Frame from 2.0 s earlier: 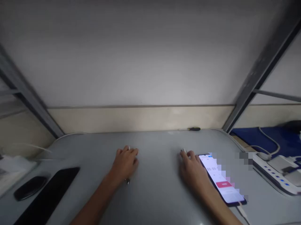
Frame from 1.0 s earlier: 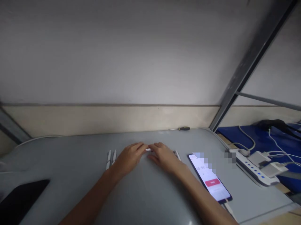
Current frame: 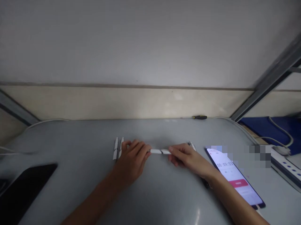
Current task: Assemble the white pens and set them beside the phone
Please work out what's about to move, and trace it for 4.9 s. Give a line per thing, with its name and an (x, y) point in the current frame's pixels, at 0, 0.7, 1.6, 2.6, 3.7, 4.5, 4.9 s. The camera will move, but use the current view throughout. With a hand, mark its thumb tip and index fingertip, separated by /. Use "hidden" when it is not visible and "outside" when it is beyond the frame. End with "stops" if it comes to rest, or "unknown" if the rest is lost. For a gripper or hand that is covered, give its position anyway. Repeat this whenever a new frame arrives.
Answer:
left hand: (147, 152)/(150, 153) (147, 151)/(150, 153) (147, 151)/(148, 155) (150, 152)/(156, 146) (146, 150)/(152, 149) (146, 151)/(152, 147) (152, 155)/(152, 156)
right hand: (167, 148)/(169, 163) (168, 148)/(166, 155) (167, 150)/(164, 149) (171, 152)/(166, 151) (171, 150)/(166, 149) (173, 148)/(168, 147) (167, 154)/(162, 152)

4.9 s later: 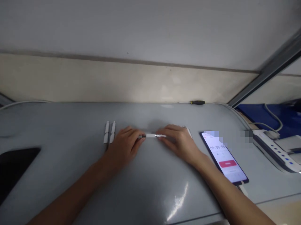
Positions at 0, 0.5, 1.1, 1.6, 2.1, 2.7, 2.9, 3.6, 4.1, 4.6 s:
white pen with grey grip: (150, 136) (150, 137) (149, 134) (150, 136) (150, 135) (150, 136) (149, 136) (182, 133) (183, 135) (185, 132)
left hand: (145, 138)/(145, 140) (144, 139)/(146, 139) (142, 136)/(144, 136) (142, 137)/(145, 137) (142, 137)/(146, 137) (142, 137)/(145, 138) (142, 136)/(143, 141) (138, 134)/(138, 130) (128, 130)/(125, 126) (130, 132)/(129, 128)
right hand: (161, 138)/(155, 136) (161, 136)/(156, 140) (162, 135)/(163, 137) (160, 142)/(162, 135) (161, 139)/(160, 134) (162, 134)/(162, 136) (160, 140)/(156, 136) (185, 112)/(178, 120) (183, 114)/(184, 113) (184, 114)/(186, 112)

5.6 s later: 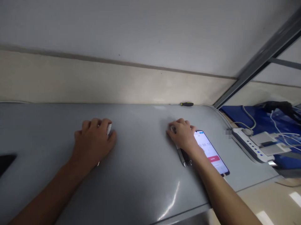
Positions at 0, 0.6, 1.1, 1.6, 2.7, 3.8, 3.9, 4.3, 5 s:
white pen with grey grip: (179, 150) (178, 146) (177, 141) (177, 141) hidden hidden hidden hidden hidden
white pen with grey grip: (107, 136) (118, 133) (138, 140) (138, 135) (139, 135) (140, 135) stops
left hand: (114, 130)/(110, 125) (120, 134)/(120, 129) (139, 142)/(140, 136) (131, 135)/(134, 136) (131, 135)/(132, 141) (134, 138)/(136, 140) stops
right hand: (170, 130)/(169, 127) (152, 140)/(148, 134) (148, 139)/(146, 141) (152, 132)/(153, 147) (153, 132)/(152, 139) (152, 137)/(150, 130) (152, 136)/(151, 137) (151, 139)/(149, 137) (154, 137)/(151, 137)

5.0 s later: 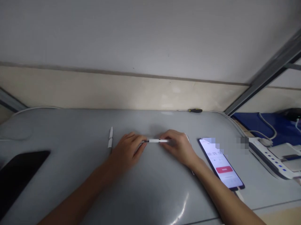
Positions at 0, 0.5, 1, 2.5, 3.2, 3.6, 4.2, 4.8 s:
white pen with grey grip: (152, 141) (156, 136) (155, 140) (152, 141) stops
left hand: (145, 143)/(147, 145) (140, 139)/(145, 136) (142, 142)/(149, 138) (146, 143)/(148, 143) (145, 143)/(147, 144) stops
right hand: (163, 142)/(161, 142) (171, 137)/(166, 136) (166, 139)/(160, 138) (161, 142)/(157, 140) (161, 142)/(163, 142) (164, 138)/(162, 140) (162, 140)/(163, 143) (163, 141)/(162, 135)

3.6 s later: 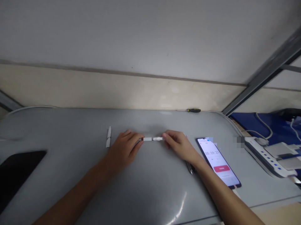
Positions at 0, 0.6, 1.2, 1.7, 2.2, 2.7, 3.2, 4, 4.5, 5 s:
white pen with grey grip: (148, 139) (149, 139) (150, 139) (149, 139) (149, 139) (149, 140) (185, 135) (186, 138) (182, 149) (183, 154)
white pen with grey grip: (108, 139) (108, 139) (108, 139) (108, 139) (108, 139) (108, 139) (108, 139) (108, 139) (108, 139) (112, 134)
left hand: (142, 141)/(144, 141) (142, 141)/(145, 141) (141, 141)/(144, 141) (141, 141)/(142, 144) (140, 141)/(138, 147) (138, 142)/(136, 150) (140, 141)/(141, 141) (139, 140)/(140, 140) (139, 140)/(140, 141) (127, 134)/(125, 128)
right hand: (161, 136)/(160, 139) (160, 139)/(161, 142) (161, 140)/(160, 134) (158, 144)/(155, 139) (158, 142)/(156, 136) (159, 139)/(159, 146) (184, 118)/(183, 114) (182, 119)/(182, 118) (170, 128)/(168, 128) (173, 134)/(172, 132)

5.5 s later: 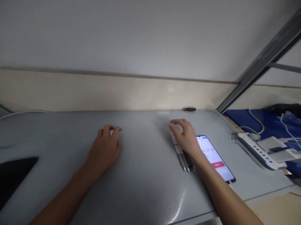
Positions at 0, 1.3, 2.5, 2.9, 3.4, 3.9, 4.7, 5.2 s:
white pen with grey grip: (111, 133) (144, 144) (145, 140) (144, 139) (145, 139) (146, 141) stops
left hand: (117, 140)/(122, 131) (142, 147)/(144, 144) (137, 141)/(137, 145) (138, 142)/(140, 144) stops
right hand: (171, 126)/(170, 124) (153, 143)/(150, 144) (155, 141)/(155, 139) (157, 138)/(157, 142) (157, 138)/(159, 137) (157, 139)/(158, 143) (160, 141)/(157, 142) (159, 144)/(155, 143)

